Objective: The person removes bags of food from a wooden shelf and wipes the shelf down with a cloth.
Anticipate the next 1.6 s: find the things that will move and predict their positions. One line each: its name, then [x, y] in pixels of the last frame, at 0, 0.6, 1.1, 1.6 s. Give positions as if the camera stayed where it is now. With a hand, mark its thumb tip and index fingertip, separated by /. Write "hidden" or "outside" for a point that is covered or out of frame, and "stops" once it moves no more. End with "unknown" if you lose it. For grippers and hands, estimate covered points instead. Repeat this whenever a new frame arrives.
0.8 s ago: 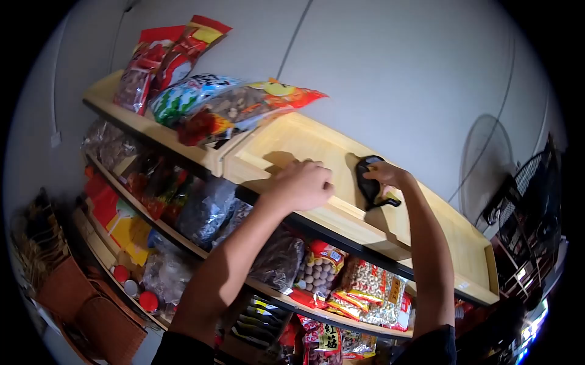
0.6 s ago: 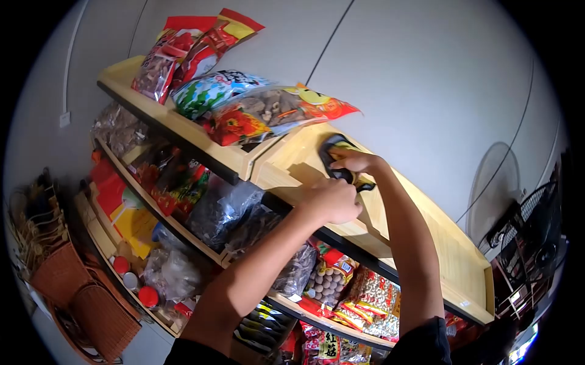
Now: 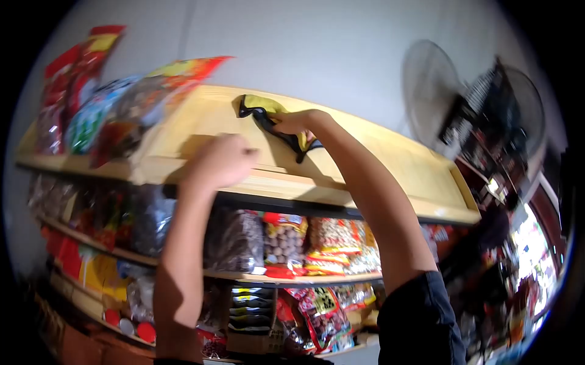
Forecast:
yellow and black cleaning cloth: [276, 122] [431, 177] [453, 183] [458, 183]
left hand: [254, 154]/[239, 163] [229, 140]/[218, 150] [317, 142]/[310, 150] [356, 154]/[351, 160]
right hand: [273, 132]/[269, 116] [424, 189]/[427, 187] [439, 182]/[442, 182] [449, 187]/[450, 187]

